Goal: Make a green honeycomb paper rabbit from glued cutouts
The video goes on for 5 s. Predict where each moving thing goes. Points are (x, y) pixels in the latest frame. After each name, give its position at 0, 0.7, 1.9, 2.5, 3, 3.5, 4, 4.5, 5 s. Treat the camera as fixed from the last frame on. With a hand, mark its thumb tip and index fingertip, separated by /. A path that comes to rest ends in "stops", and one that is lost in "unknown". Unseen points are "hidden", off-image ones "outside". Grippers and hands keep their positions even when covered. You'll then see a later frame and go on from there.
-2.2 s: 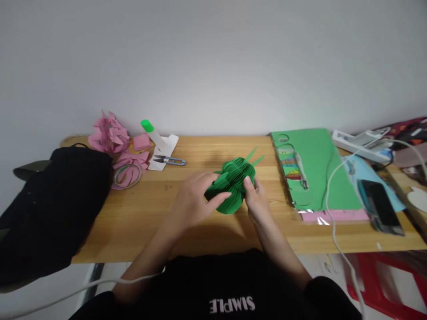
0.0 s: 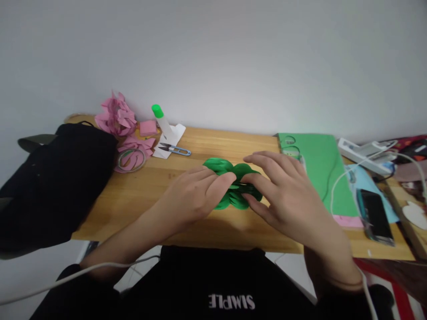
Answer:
green honeycomb paper rabbit: (233, 185) (233, 189) (228, 175) (228, 165) (226, 164) (227, 168) (226, 169) (227, 173) (219, 171)
left hand: (224, 187)/(235, 186) (225, 187)/(241, 175) (208, 171)/(197, 142) (207, 165)/(193, 141) (208, 166)/(195, 146) (208, 169)/(197, 147) (208, 169)/(197, 148) (209, 171)/(199, 150) (201, 170)/(191, 151)
right hand: (245, 190)/(244, 183) (246, 178)/(238, 185) (278, 162)/(253, 146) (230, 186)/(237, 151) (243, 171)/(242, 159) (244, 177)/(244, 171) (242, 182)/(241, 170) (240, 183)/(240, 180) (242, 179)/(242, 184)

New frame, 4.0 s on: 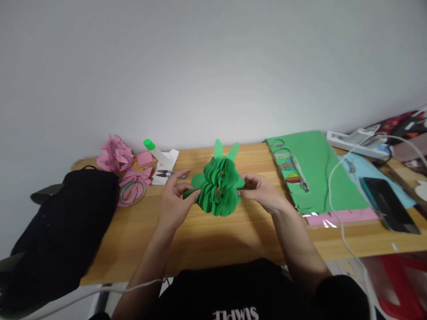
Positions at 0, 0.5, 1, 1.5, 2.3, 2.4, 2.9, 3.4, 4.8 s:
green honeycomb paper rabbit: (219, 186) (221, 189) (211, 190) (210, 194) (234, 200) (235, 200) (236, 202) (244, 211) (211, 202)
left hand: (201, 189)/(189, 171) (203, 191)/(191, 172) (194, 192)/(183, 175) (192, 191)/(186, 175) (226, 211)/(220, 205) (225, 210)/(221, 204) (224, 201)/(217, 209) (216, 201)/(213, 217) unknown
right hand: (235, 196)/(233, 184) (234, 197)/(235, 194) (232, 194)/(233, 199) (232, 196)/(235, 202) (245, 195)/(252, 211) (244, 194)/(251, 210) (240, 196)/(246, 212) (251, 201)/(247, 199) (232, 198)/(229, 198)

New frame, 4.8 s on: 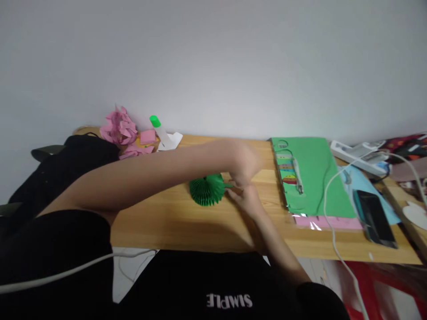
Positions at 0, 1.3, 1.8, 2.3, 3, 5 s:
green honeycomb paper rabbit: (207, 188) (210, 185) (218, 156) (215, 161) (192, 141) (195, 74)
right hand: (228, 187)/(225, 187) (217, 171)/(214, 176) (225, 149)/(211, 143) (231, 152)/(221, 146) (242, 152)/(227, 151) unknown

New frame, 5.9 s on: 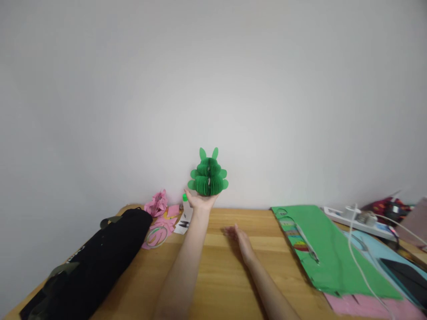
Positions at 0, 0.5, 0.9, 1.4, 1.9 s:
green honeycomb paper rabbit: (208, 177) (216, 208) (225, 211) (211, 208) (214, 206)
left hand: (185, 187)/(199, 178) (199, 208)/(211, 201) (206, 212)/(219, 208) (192, 213)/(203, 205) (199, 205)/(206, 200)
right hand: (235, 225)/(225, 230) (226, 230)/(228, 221) (226, 224)/(231, 218) (219, 221)/(232, 212) (216, 210)/(221, 196)

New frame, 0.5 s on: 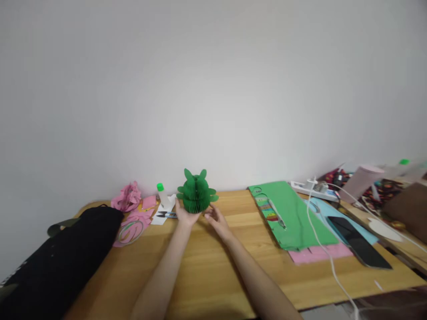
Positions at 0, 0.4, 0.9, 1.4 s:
green honeycomb paper rabbit: (196, 194) (205, 196) (191, 194) (194, 193)
left hand: (178, 196)/(190, 187) (186, 199)/(199, 193) (171, 202)/(182, 192) (178, 193)/(185, 188)
right hand: (207, 214)/(208, 205) (207, 208)/(211, 202) (199, 206)/(213, 195) (196, 197)/(200, 182)

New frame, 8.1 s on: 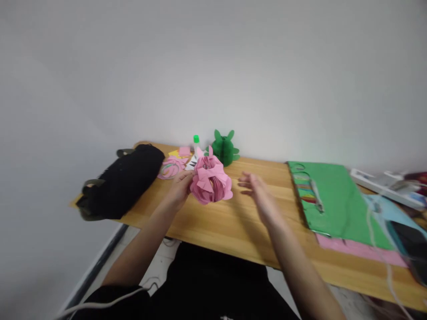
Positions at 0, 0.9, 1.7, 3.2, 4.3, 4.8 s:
pink folded paper rabbit: (211, 179) (233, 191) (237, 193) (225, 184) (222, 188) (221, 198)
left hand: (198, 173)/(198, 179) (237, 198)/(233, 182) (240, 208)/(232, 173) (210, 175)/(222, 172) unknown
right hand: (246, 176)/(240, 175) (239, 184)/(233, 187) (246, 182)/(236, 182) (238, 187)/(234, 184) (239, 191)/(232, 192) (233, 196)/(226, 205)

